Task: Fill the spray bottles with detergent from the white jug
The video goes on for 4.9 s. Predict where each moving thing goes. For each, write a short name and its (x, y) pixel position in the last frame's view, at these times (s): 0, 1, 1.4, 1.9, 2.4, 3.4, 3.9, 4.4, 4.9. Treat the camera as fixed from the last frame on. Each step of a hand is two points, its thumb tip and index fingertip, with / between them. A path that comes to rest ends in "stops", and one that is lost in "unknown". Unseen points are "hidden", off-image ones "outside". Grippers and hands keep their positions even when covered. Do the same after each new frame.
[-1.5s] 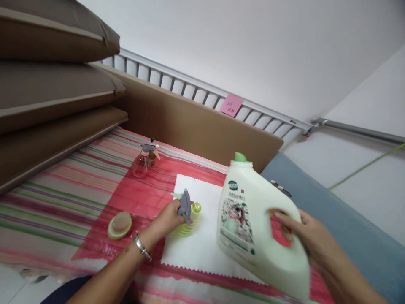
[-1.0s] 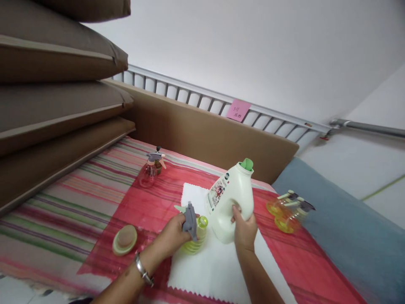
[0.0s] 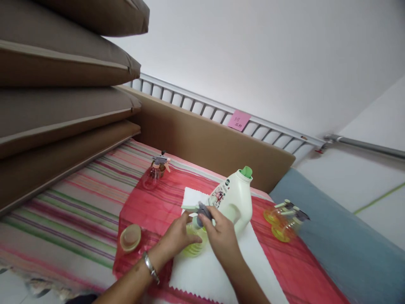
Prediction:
grey spray head with green trigger: (202, 214) (213, 212) (208, 214) (210, 217) (207, 216) (213, 217) (209, 215) (214, 219) (216, 219)
left hand: (200, 238)/(196, 214) (201, 244)/(196, 215) (202, 244)/(198, 217) (201, 242)/(199, 221) (200, 242)/(198, 221) (202, 241)/(199, 221) stops
right hand: (203, 212)/(198, 213) (213, 211)/(212, 213) (206, 212)/(206, 213) (207, 227)/(206, 221) (204, 228)/(202, 219) (204, 225)/(208, 224) (206, 226)/(205, 218) (206, 226)/(209, 219) (205, 227)/(209, 219)

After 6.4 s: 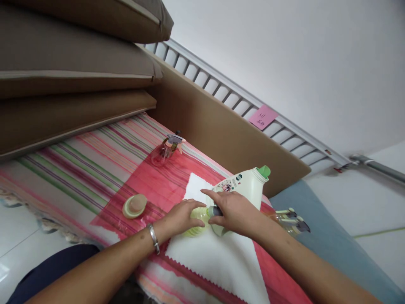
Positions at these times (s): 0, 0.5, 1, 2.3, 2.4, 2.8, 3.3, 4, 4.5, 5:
grey spray head with green trigger: (216, 212) (224, 220) (227, 218) (224, 215) (223, 214) (221, 216) (220, 217) (219, 215) stops
left hand: (204, 225)/(206, 206) (205, 226)/(207, 206) (204, 227)/(206, 207) (219, 231)/(213, 208) (221, 228)/(214, 211) (221, 231)/(214, 208) (221, 234)/(215, 218) (218, 227)/(216, 215) (217, 230)/(217, 215) (215, 230)/(212, 209)
right hand: (214, 215)/(202, 192) (214, 196)/(210, 183) (227, 226)/(227, 210) (226, 215)/(219, 204) (225, 215)/(219, 205) (224, 216)/(218, 206) (219, 218)/(215, 208) stops

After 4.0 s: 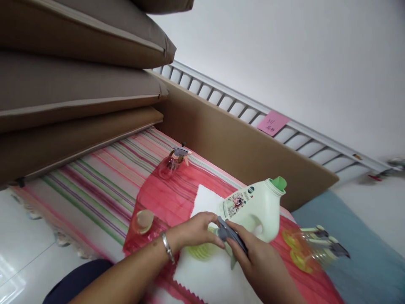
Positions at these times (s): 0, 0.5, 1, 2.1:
left hand: (230, 250)/(227, 235) (229, 252)/(228, 234) (226, 253)/(222, 227) (226, 251)/(228, 232)

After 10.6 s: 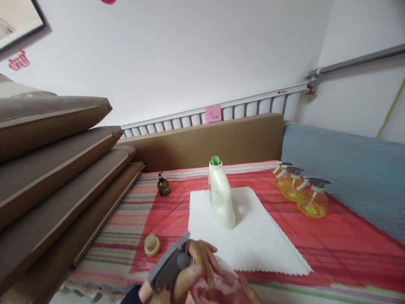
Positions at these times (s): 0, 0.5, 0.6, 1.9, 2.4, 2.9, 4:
white detergent jug: (221, 194) (221, 194) (221, 194) (221, 194) (227, 204) (272, 257) (267, 247)
pink spray bottle: (218, 285) (224, 275) (227, 274) (210, 245) (208, 246) (210, 244) (213, 245)
grey spray head with pink trigger: (168, 267) (140, 243) (122, 235) (205, 251) (209, 257) (211, 257) (216, 257)
left hand: (200, 262)/(202, 276) (165, 225)/(169, 234) (150, 215)/(153, 221) (210, 249)/(205, 233) (207, 258)/(205, 235) (208, 256)/(206, 234) (206, 262)/(210, 237)
right hand: (238, 275)/(212, 261) (243, 266)/(222, 251) (244, 263)/(227, 251) (229, 206)/(234, 198) (227, 194)/(234, 201) (280, 242)/(302, 258) (266, 237)/(276, 240)

